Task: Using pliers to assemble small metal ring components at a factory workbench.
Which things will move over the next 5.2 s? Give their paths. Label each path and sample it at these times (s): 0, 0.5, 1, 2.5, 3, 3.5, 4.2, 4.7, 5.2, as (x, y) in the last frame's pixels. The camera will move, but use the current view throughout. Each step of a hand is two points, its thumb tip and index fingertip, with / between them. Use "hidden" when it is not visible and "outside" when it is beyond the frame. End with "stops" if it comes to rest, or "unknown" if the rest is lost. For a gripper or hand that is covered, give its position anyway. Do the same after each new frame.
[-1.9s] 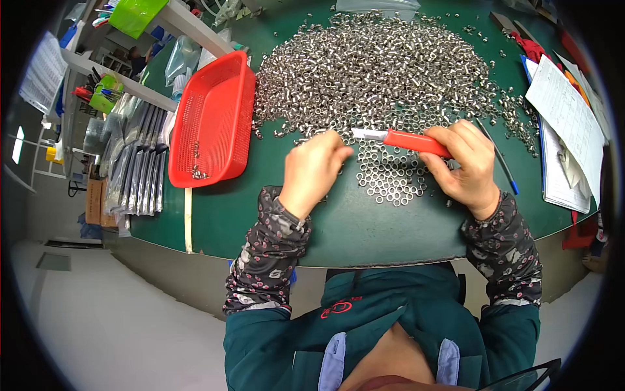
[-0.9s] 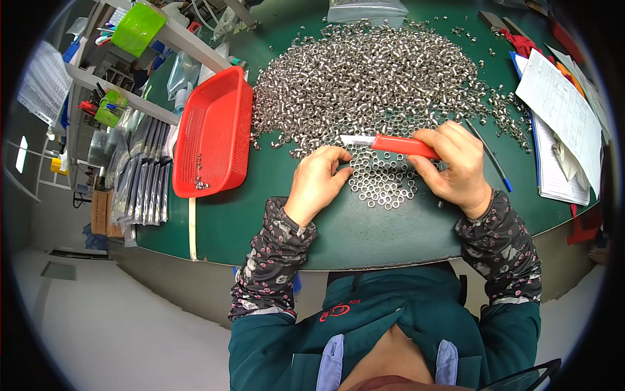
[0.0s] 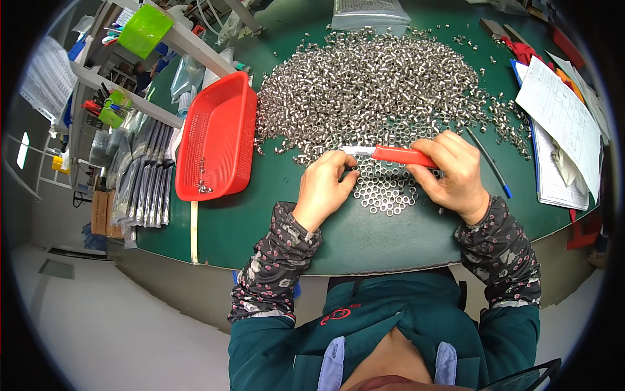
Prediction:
red utility knife: (392, 154) (386, 157) (384, 160) (383, 161) (383, 162) (382, 164) (381, 172) (383, 175) (385, 165)
small metal ring: hidden (332, 153) (336, 152) (339, 155) (339, 157) (338, 162) (339, 175) (344, 184) (342, 168)
left hand: (354, 175)/(348, 167) (323, 152)/(328, 143) (329, 154)/(332, 145) (331, 154)/(339, 151) (331, 153)/(339, 153) (330, 150)/(340, 161) (336, 163)/(335, 179) (346, 174)/(336, 190) (337, 160)/(341, 175)
right hand: (412, 167)/(419, 149) (406, 169)/(411, 155) (400, 173)/(407, 162) (403, 173)/(409, 157) (403, 175)/(409, 159) (404, 177)/(407, 159) (403, 180)/(408, 163) (408, 178)/(411, 161) (412, 170)/(412, 154)

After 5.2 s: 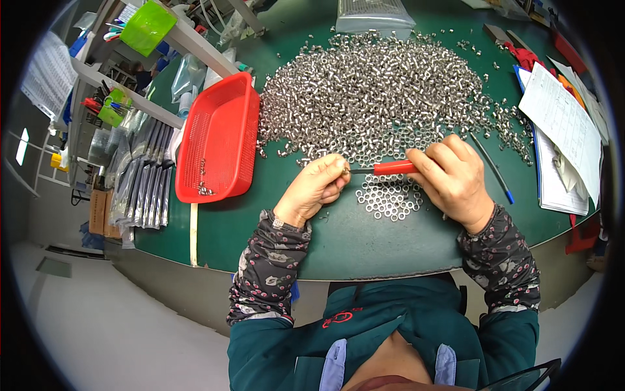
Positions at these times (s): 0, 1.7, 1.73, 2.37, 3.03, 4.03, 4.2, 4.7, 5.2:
red utility knife: (391, 168) (396, 155) (395, 155) (376, 210) (386, 176) (393, 158) (394, 157) (394, 158) (390, 165)
small metal ring: (347, 171) (345, 156) (345, 156) (323, 147) (337, 149) hidden hidden hidden hidden
left hand: (342, 162)/(346, 177) (335, 156)/(345, 156) (334, 154)/(344, 155) (313, 139)/(330, 155) (334, 154)/(335, 142) (327, 160)/(329, 154) (345, 185)/(346, 176) (354, 187)/(353, 179) (324, 153)/(329, 151)
right hand: (418, 174)/(418, 157) (414, 170)/(420, 153) (416, 167)/(422, 152) (398, 212)/(395, 200) (406, 187)/(410, 170) (413, 171)/(418, 153) (414, 170)/(419, 153) (413, 170)/(418, 153) (410, 177)/(415, 157)

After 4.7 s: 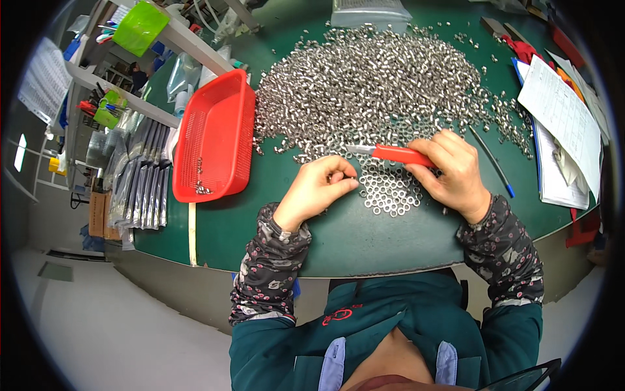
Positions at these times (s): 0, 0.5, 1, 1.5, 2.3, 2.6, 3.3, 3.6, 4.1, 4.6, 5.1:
red utility knife: (393, 153) (389, 160) (389, 160) (382, 164) (384, 165) (394, 149) (389, 157) (385, 162) stops
small metal ring: hidden (330, 151) (332, 150) (337, 156) (339, 158) (337, 158) (339, 148) (339, 152) (340, 158) stops
left hand: (352, 183)/(351, 175) (321, 150)/(326, 148) (322, 149)/(334, 142) (327, 149)/(336, 150) (333, 151)/(340, 158) (328, 144)/(339, 162) (325, 146)/(338, 145) (328, 148)/(336, 146) (331, 151)/(340, 151) (331, 150)/(341, 155) (331, 149)/(340, 159)
right hand: (412, 165)/(417, 147) (409, 172)/(413, 152) (408, 172)/(413, 154) (399, 177)/(403, 163) (403, 176)/(407, 160) (409, 165)/(416, 151) (406, 171)/(412, 155) (402, 174)/(408, 159) (400, 176)/(404, 165) (401, 176)/(407, 161) (403, 177)/(408, 161)

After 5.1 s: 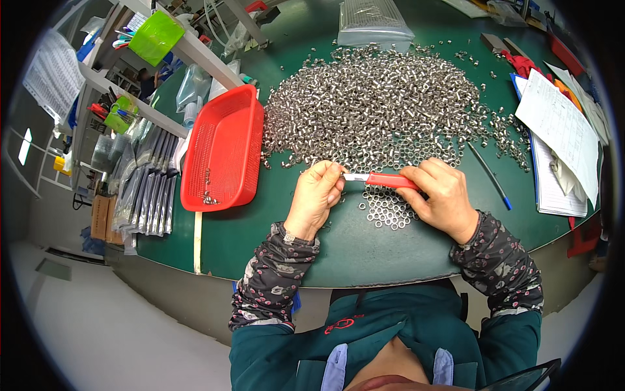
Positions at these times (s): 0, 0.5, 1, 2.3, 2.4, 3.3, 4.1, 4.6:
small metal ring: (343, 174) (342, 177) (341, 183) (351, 189) (349, 181) (345, 175) (345, 175) (338, 172)
left hand: (335, 165)/(343, 174) (335, 162)/(344, 176) (337, 163)/(339, 187) (355, 180)/(348, 200) (346, 170)/(349, 188) (339, 168)/(345, 169) (338, 167)/(346, 173) (329, 158)/(340, 177)
right hand: (403, 191)/(408, 175) (403, 192)/(407, 176) (404, 194)/(407, 179) (414, 185)/(412, 173) (414, 184)/(413, 168) (402, 190)/(406, 175) (406, 189)/(409, 172) (407, 186)/(411, 168)

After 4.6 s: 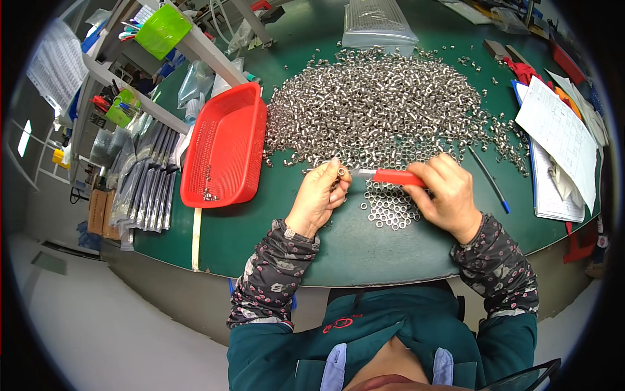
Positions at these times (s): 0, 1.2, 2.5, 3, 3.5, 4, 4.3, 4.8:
red utility knife: (392, 176) (395, 170) (369, 177) (373, 171) (373, 165) (381, 169) (378, 175) (376, 177)
small metal ring: hidden (365, 205) (357, 181) (354, 169) (352, 167) (334, 160) (335, 163) (336, 168)
left hand: (332, 158)/(342, 177) (361, 213)/(360, 202) (351, 179)/(356, 173) (345, 167)/(350, 163) (341, 166)/(346, 162) (323, 156)/(334, 155) (324, 157)/(334, 157) (327, 158)/(335, 161)
right hand: (409, 188)/(414, 170) (414, 182)/(417, 165) (375, 195)/(373, 188) (369, 187)/(370, 178) (369, 186)/(369, 180) (392, 183)/(399, 175) (390, 186)/(396, 179) (389, 188)/(396, 180)

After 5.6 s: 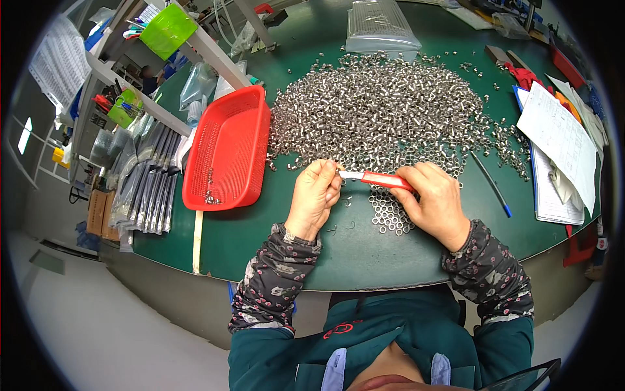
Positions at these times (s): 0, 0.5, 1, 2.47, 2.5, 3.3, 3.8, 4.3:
small metal ring: (338, 172) (338, 174) (337, 176) (337, 189) (337, 190) (347, 198) (350, 200) (342, 173)
left hand: (328, 160)/(338, 168) (331, 159)/(339, 173) (331, 158)/(338, 177) (341, 171)/(333, 191) (341, 172)/(332, 192) (354, 185)/(339, 203) (357, 189)/(338, 208) (332, 165)/(339, 174)
right hand: (396, 191)/(402, 181) (396, 192)/(403, 182) (396, 192)/(403, 182) (398, 196)/(402, 182) (398, 196)/(402, 182) (408, 190)/(407, 177) (411, 187)/(407, 174) (402, 191)/(407, 176)

